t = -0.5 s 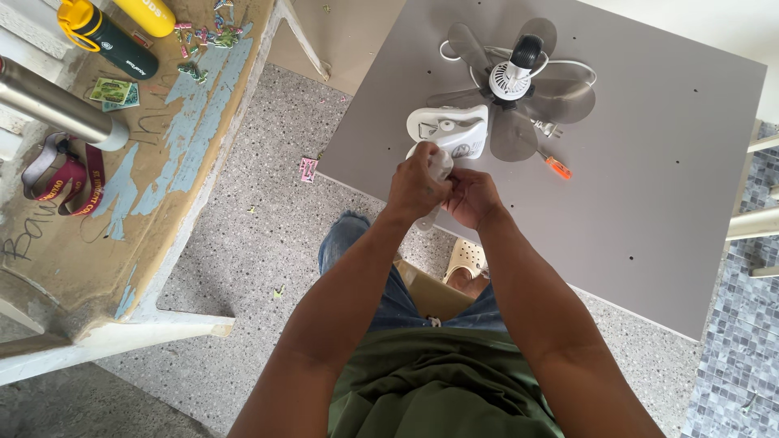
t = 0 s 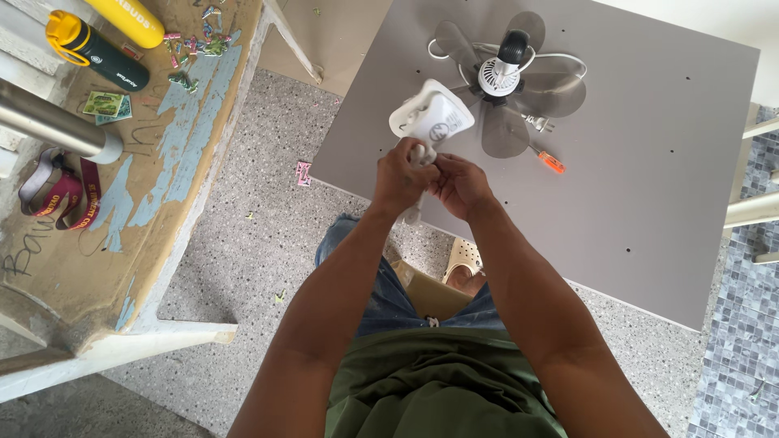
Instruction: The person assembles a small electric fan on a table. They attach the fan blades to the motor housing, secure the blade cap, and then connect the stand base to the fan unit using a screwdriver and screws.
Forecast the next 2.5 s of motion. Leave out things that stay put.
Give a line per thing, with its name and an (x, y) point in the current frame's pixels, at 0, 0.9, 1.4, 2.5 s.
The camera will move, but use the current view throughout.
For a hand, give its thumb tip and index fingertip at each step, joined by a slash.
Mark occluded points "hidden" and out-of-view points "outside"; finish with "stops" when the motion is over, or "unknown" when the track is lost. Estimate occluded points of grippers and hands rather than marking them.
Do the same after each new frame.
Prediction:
left hand: (434, 168)/(424, 146) (418, 162)/(413, 148) stops
right hand: (442, 154)/(430, 156) (428, 147)/(424, 150) (424, 154)/(431, 151) (463, 153)/(455, 154)

